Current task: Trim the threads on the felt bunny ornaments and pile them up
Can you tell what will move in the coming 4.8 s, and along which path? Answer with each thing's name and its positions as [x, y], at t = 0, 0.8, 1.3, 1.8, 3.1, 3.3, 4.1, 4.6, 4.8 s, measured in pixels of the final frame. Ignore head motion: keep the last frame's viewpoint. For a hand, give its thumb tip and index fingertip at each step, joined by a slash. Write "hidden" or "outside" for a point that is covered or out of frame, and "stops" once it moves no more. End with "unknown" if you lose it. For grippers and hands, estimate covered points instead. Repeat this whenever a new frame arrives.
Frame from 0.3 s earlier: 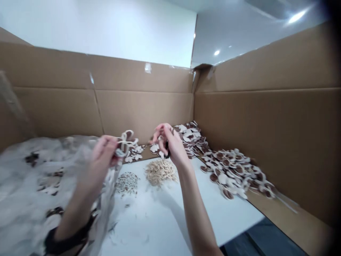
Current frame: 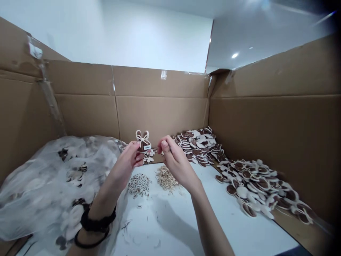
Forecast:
small black thread snips: hidden hidden hidden hidden hidden hidden [155, 152] [158, 161] [157, 162]
left hand: [142, 142]/[143, 148] [145, 145]/[148, 147] [141, 142]/[142, 147] [143, 143]/[141, 150] [141, 145]/[144, 147] [141, 144]/[143, 149] [145, 146]/[145, 152] [146, 146]/[152, 146] [146, 146]/[154, 146]
right hand: [163, 142]/[160, 153] [157, 148]/[157, 145] [160, 151]/[153, 152] [157, 150]/[154, 152] [153, 144]/[154, 151] [150, 146]/[154, 152] [152, 148]/[153, 152] [148, 152]/[150, 160] [147, 156]/[150, 163]

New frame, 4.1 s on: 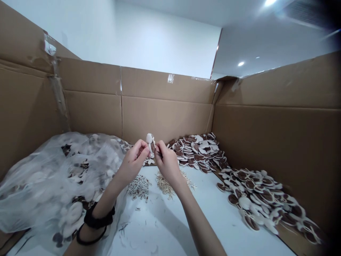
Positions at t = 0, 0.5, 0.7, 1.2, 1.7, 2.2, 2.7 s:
brown felt bunny ornament with cream bow: [151, 145] [151, 144] [151, 144] [153, 147] [137, 138] [148, 140] [147, 139]
small black thread snips: [159, 154] [162, 164] [162, 164] [177, 171] [153, 154] [162, 151] hidden
left hand: [150, 147]/[149, 154] [152, 147]/[157, 148] [153, 147]/[159, 148] [155, 148]/[150, 162] [132, 142]/[138, 152] [143, 144]/[145, 149] [143, 143]/[142, 146]
right hand: [156, 150]/[157, 154] [153, 154]/[155, 161] [152, 157]/[155, 164] [163, 156]/[161, 169] [144, 152]/[148, 161] [155, 143]/[152, 153] [149, 146]/[145, 154]

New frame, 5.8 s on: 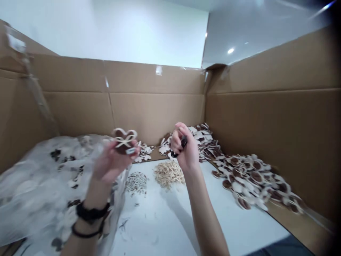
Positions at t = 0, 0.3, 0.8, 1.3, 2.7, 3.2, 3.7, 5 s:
brown felt bunny ornament with cream bow: hidden [141, 144] [139, 143] [149, 142] [139, 152] [135, 149] [130, 145] [131, 145]
small black thread snips: [181, 144] hidden hidden hidden hidden hidden hidden [149, 160]
right hand: [180, 126]/[177, 128] [151, 141]/[149, 144] [148, 141]/[148, 153] [141, 145]/[153, 149] [150, 143]/[154, 163] [142, 146]/[146, 158] [149, 140]/[150, 148] [138, 151]/[140, 159]

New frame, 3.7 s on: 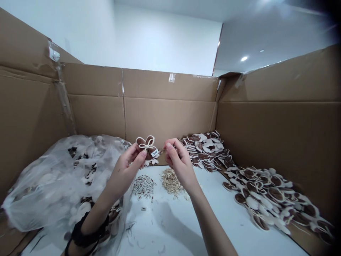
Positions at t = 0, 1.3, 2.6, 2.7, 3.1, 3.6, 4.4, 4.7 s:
brown felt bunny ornament with cream bow: [147, 148] [147, 148] [154, 154] [152, 153] [150, 153] [152, 154] [152, 155] [150, 154]
small black thread snips: hidden [164, 163] hidden hidden hidden [167, 177] [164, 175] [163, 174]
left hand: [147, 150]/[151, 152] [148, 152]/[150, 157] [155, 160]/[162, 158] [154, 159]/[162, 156] [148, 157]/[159, 151] [149, 160]/[157, 156] [152, 167]/[160, 165] [146, 162]/[157, 153]
right hand: [166, 144]/[165, 152] [154, 154]/[155, 162] [148, 168]/[168, 177] [149, 165]/[165, 175] [154, 162]/[156, 175] [155, 163]/[158, 176] [144, 172]/[165, 178] [148, 166]/[157, 175]

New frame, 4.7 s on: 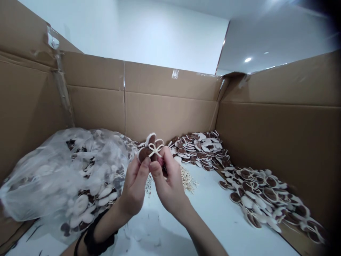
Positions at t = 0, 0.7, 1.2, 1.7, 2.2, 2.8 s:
brown felt bunny ornament with cream bow: [151, 149] [157, 164] [127, 139] [138, 136] [148, 140] [150, 145]
small black thread snips: [165, 170] [178, 192] [170, 170] [150, 160] hidden hidden
left hand: [147, 158]/[159, 149] [155, 169]/[162, 171] [121, 142]/[121, 160] [134, 138]/[141, 141] [151, 150]/[153, 159] [150, 148]/[156, 148]
right hand: [150, 161]/[158, 171] [163, 179]/[164, 197] [177, 153]/[179, 171] [143, 159]/[150, 164] [153, 146]/[151, 147] [156, 144]/[155, 155]

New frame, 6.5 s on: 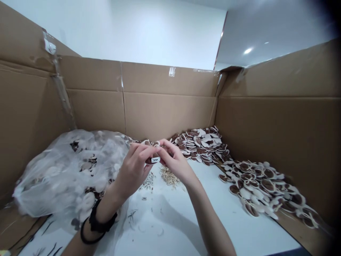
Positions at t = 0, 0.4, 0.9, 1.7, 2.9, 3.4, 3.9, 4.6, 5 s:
brown felt bunny ornament with cream bow: [152, 154] [154, 148] [151, 147] [146, 146] [144, 148] [143, 145] [144, 148] [146, 160] [142, 146]
small black thread snips: hidden hidden hidden hidden hidden hidden [167, 168] [182, 165] hidden
left hand: [148, 156]/[158, 149] [139, 145]/[146, 148] [150, 150]/[154, 148] [149, 153]/[149, 154] [142, 151]/[149, 160] [149, 147]/[147, 163] [153, 154]/[148, 167] [152, 161]/[144, 179] [139, 145]/[146, 164]
right hand: [155, 147]/[159, 153] [160, 143]/[163, 150] [156, 143]/[158, 148] [153, 145]/[151, 150] [146, 155]/[159, 158] [152, 150]/[155, 160] [153, 159]/[160, 169] [182, 149]/[183, 165] [145, 150]/[152, 158]

